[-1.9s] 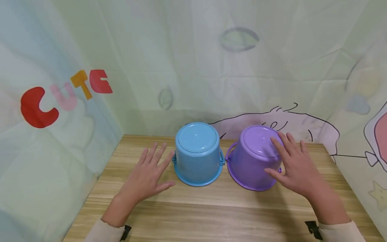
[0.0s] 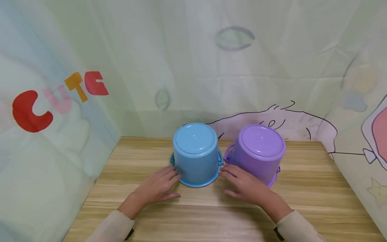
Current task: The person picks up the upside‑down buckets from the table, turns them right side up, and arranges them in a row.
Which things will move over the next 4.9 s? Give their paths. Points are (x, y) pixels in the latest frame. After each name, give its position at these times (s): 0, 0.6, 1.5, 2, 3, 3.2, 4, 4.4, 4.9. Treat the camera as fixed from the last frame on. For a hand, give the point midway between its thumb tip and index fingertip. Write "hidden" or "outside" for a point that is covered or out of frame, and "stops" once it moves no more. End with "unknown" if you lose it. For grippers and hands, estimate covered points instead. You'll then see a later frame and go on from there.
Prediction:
right hand: (214, 182) (209, 181) (207, 182) (206, 181) (206, 179) (206, 179) (207, 180) (207, 181) (208, 183)

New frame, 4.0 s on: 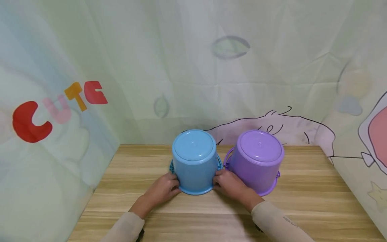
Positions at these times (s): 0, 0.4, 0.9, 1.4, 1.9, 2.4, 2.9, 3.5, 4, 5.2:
blue plastic bucket: (195, 162) (195, 163) (195, 163) (194, 163) (196, 165) (195, 164) (197, 163) (197, 157) (197, 153) (198, 162)
left hand: (173, 189) (172, 190) (169, 190) (167, 191) (167, 190) (165, 188) (165, 186) (164, 180) (166, 172) (165, 157)
right hand: (207, 186) (207, 188) (208, 189) (207, 190) (210, 192) (213, 189) (214, 186) (215, 180) (216, 172) (217, 157)

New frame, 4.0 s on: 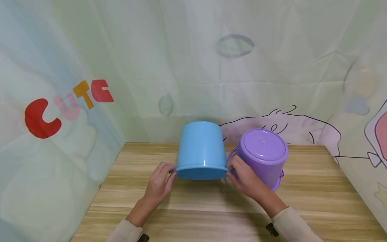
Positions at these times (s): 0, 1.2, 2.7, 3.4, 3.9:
blue plastic bucket: (201, 151) (202, 159) (201, 155) (199, 156) (199, 161)
left hand: (170, 169) (170, 155) (172, 134) (172, 132) (172, 136)
right hand: (220, 170) (221, 155) (216, 132) (212, 130) (212, 134)

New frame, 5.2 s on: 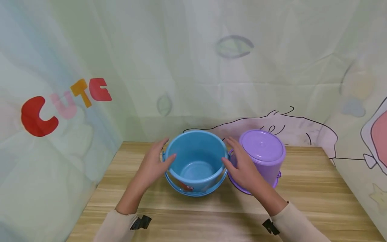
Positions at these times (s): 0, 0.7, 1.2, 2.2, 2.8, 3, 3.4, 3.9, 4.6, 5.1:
blue plastic bucket: (196, 163) (196, 162) (196, 158) (195, 150) (194, 147) stops
left hand: (165, 146) (164, 153) (164, 149) (164, 139) (164, 136) (164, 135) (163, 134) (164, 134) (169, 131) (180, 136)
right hand: (216, 148) (213, 155) (212, 149) (211, 138) (210, 135) (211, 135) (209, 134) (210, 133) (224, 132) (251, 135)

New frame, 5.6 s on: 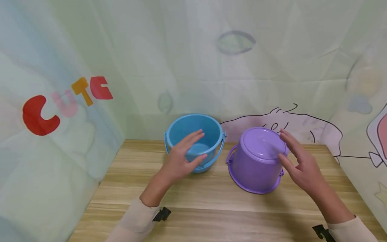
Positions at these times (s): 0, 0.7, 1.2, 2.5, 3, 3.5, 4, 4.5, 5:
left hand: (198, 145) (219, 173) (223, 180) (227, 181) (227, 181) (226, 183) stops
right hand: (270, 145) (275, 174) (271, 185) (264, 188) (265, 187) (265, 187) (267, 188) stops

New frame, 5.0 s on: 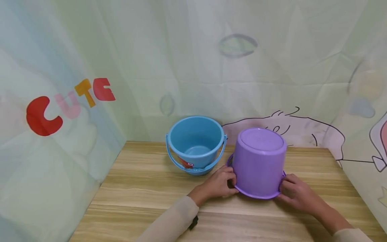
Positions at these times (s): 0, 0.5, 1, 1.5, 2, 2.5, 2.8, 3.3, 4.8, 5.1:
purple plastic bucket: (259, 163) (259, 160) (260, 157) (262, 151) (263, 144) (264, 137) (263, 137) (264, 141) (267, 160) (267, 160)
left hand: (228, 188) (228, 184) (229, 180) (232, 176) (233, 168) (232, 160) (231, 157) (230, 150) (233, 134) (235, 133)
right hand: (271, 193) (274, 188) (275, 183) (281, 178) (285, 172) (291, 166) (291, 163) (293, 156) (287, 141) (285, 140)

